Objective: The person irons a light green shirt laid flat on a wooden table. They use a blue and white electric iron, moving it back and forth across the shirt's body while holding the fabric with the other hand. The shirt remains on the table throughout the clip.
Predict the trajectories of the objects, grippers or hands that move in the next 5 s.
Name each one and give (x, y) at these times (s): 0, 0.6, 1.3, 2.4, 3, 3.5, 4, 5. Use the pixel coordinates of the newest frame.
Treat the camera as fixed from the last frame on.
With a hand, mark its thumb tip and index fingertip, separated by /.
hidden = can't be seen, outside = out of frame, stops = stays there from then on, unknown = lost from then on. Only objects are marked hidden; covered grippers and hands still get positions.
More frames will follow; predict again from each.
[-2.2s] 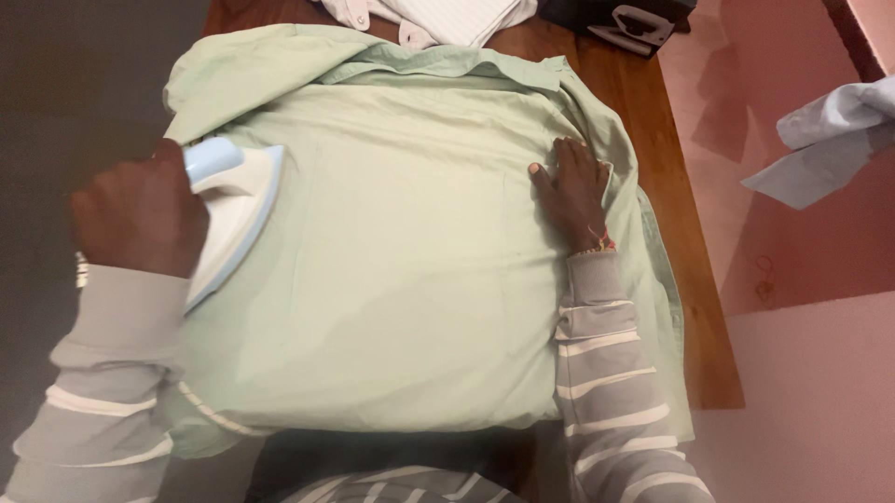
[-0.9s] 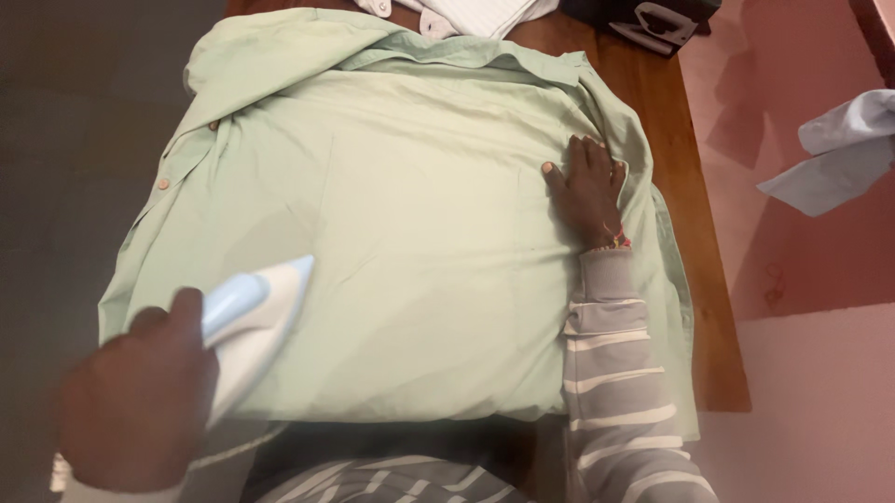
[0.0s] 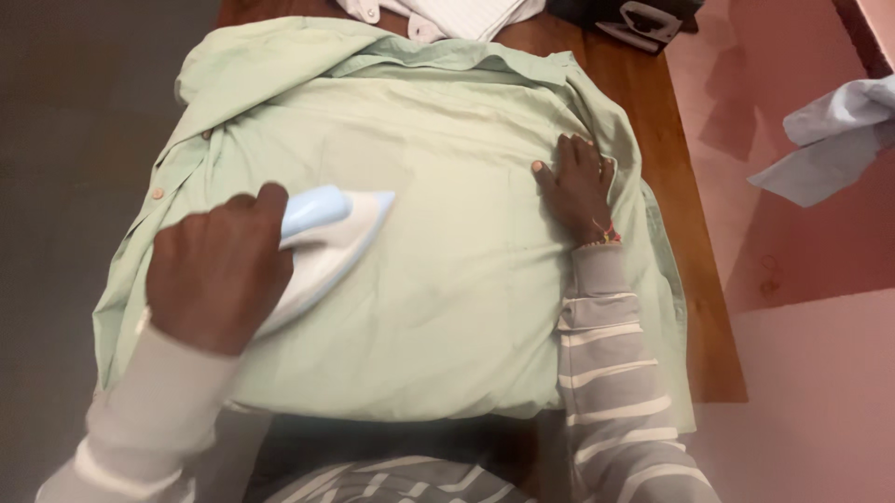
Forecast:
blue and white electric iron: (315, 251) (364, 224) (419, 308) (350, 245) (313, 196) (295, 170) (388, 228) (391, 175)
left hand: (264, 233)/(262, 227) (339, 196)/(341, 189) (425, 296)/(425, 287) (340, 229)/(313, 211) (315, 180)/(286, 144) (298, 136)/(261, 117) (397, 215)/(373, 186) (379, 145)/(371, 115)
right hand: (537, 168)/(565, 138) (538, 165)/(567, 134) (550, 155)/(572, 127) (545, 155)/(568, 127) (436, 215)/(448, 163) (463, 195)/(482, 152) (465, 192)/(482, 150) (488, 181)/(504, 147)

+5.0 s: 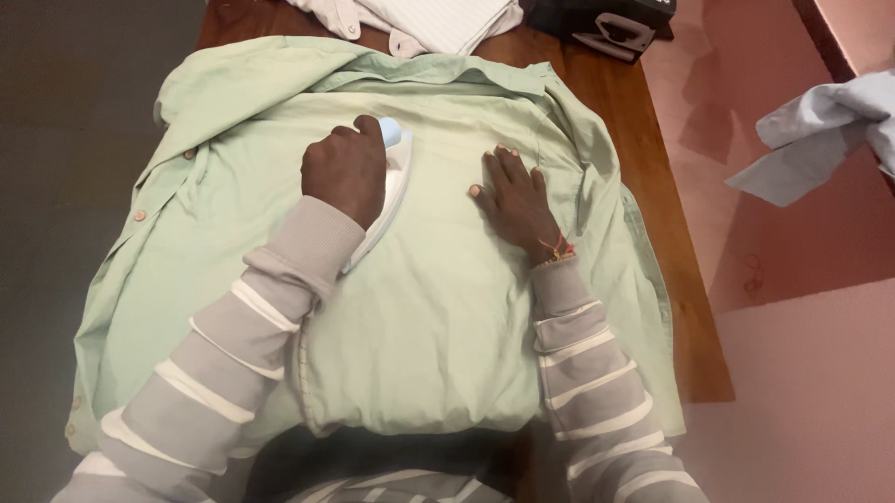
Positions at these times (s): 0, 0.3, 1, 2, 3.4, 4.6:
blue and white electric iron: (378, 189) (416, 245) (372, 266) (249, 296) (416, 252) (433, 279)
left hand: (365, 159)/(356, 131) (432, 235)/(413, 202) (397, 236)/(385, 190) (244, 262)/(211, 225) (442, 215)/(420, 174) (461, 237)/(431, 197)

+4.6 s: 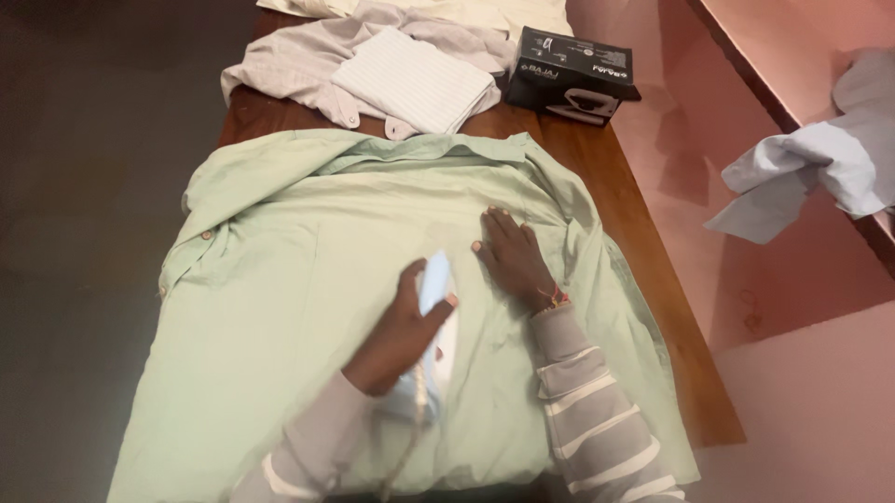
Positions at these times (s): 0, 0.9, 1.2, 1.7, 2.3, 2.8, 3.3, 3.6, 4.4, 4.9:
blue and white electric iron: (431, 340) (333, 310) (355, 351) (427, 370) (378, 290) (316, 342) (349, 361) (405, 355) (415, 298) (334, 311)
left hand: (453, 298)/(424, 262) (344, 267)/(311, 240) (365, 314)/(330, 280) (446, 337)/(413, 296) (374, 238)/(330, 229) (296, 301)/(250, 294) (342, 332)/(295, 315) (409, 326)/(362, 302) (422, 256)/(382, 235) (319, 268)/(279, 259)

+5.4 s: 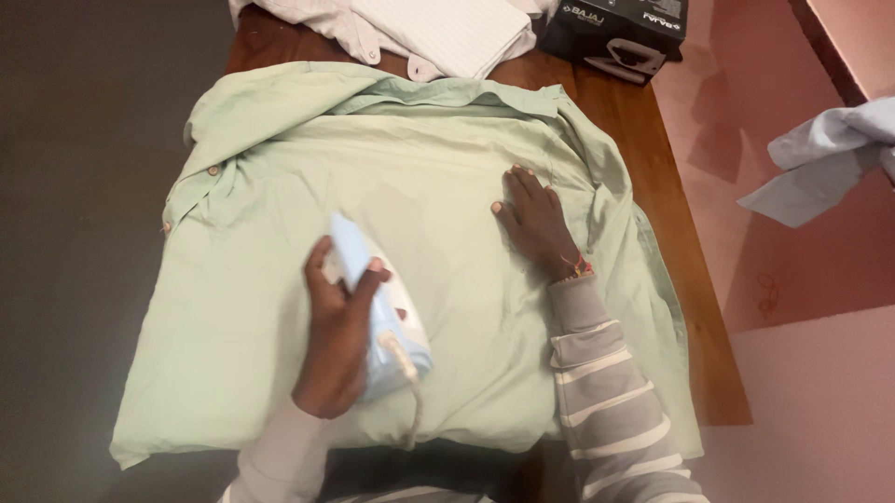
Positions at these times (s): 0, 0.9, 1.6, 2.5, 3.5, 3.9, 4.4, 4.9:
blue and white electric iron: (378, 307) (442, 244) (300, 245) (251, 270) (296, 306) (389, 321) (481, 330) (454, 226)
left hand: (379, 269)/(335, 241) (470, 198)/(445, 171) (290, 187)/(259, 170) (229, 215)/(203, 197) (284, 261)/(251, 236) (396, 285)/(366, 248) (520, 302)/(481, 264) (475, 177)/(434, 159)

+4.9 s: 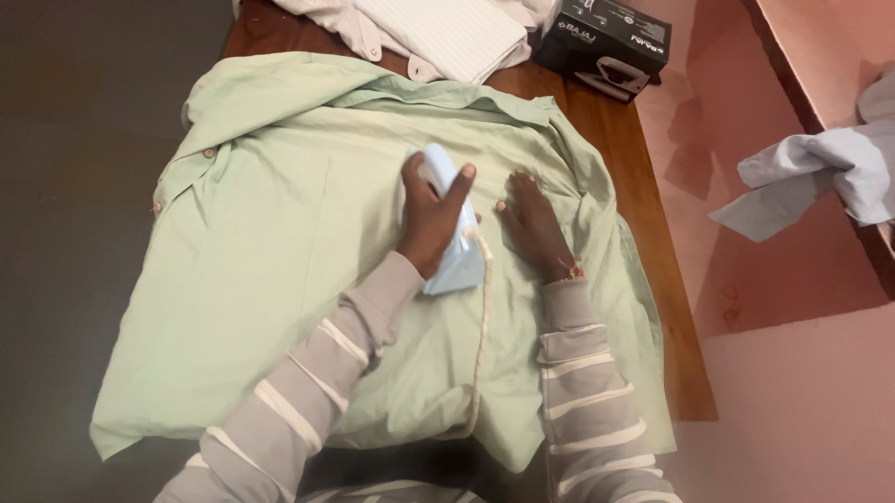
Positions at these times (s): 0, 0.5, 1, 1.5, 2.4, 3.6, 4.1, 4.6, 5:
blue and white electric iron: (447, 221) (419, 194) (403, 183) (399, 187) (484, 216) (453, 223) (482, 176) (496, 166) (498, 166)
left hand: (471, 174)/(429, 155) (433, 258)/(403, 217) (460, 392)/(473, 367) (488, 449)/(521, 424) (485, 439)/(497, 426) (332, 148)/(325, 119) (331, 149)/(321, 118) (324, 152)/(312, 142) (292, 144)/(301, 125)
right hand: (501, 207)/(514, 174) (517, 185)/(523, 165) (410, 179)/(437, 132) (407, 184)/(421, 133) (512, 218)/(510, 173) (453, 204)/(462, 179) (480, 147)/(498, 133) (496, 132)/(518, 123) (498, 133)/(520, 123)

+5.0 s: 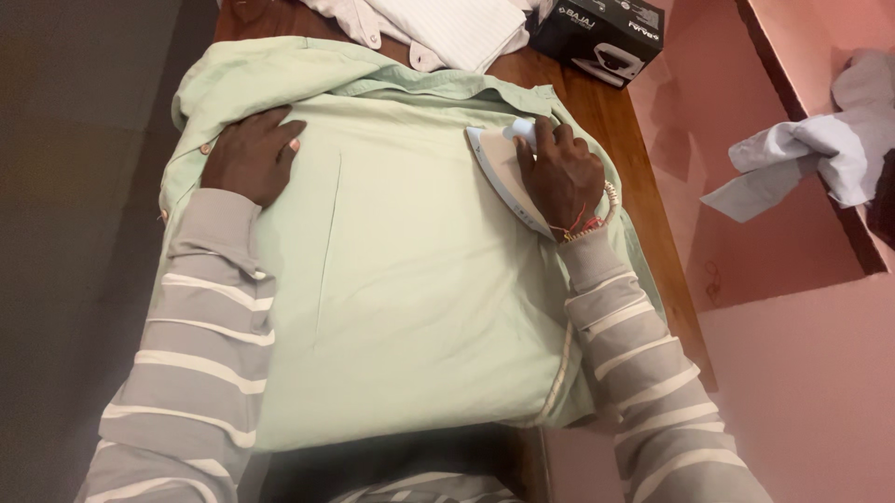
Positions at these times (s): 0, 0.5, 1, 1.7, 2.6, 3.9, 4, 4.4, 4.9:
blue and white electric iron: (519, 173) (496, 182) (372, 269) (462, 170) (435, 257) (569, 177) (570, 176) (576, 181) (426, 259)
left hand: (295, 148)/(303, 127) (291, 145)/(298, 121) (290, 145)/(297, 122) (291, 145)/(296, 123) (362, 167)/(363, 138) (381, 174)/(377, 142) (383, 175)/(379, 141) (339, 153)/(343, 152) (344, 156)/(348, 141)
right hand: (519, 139)/(541, 130) (495, 153)/(511, 130) (360, 262)/(368, 219) (456, 134)/(476, 123) (431, 237)/(445, 205) (570, 144)/(596, 142) (572, 139)/(598, 139) (573, 146)/(598, 139) (418, 237)/(437, 209)

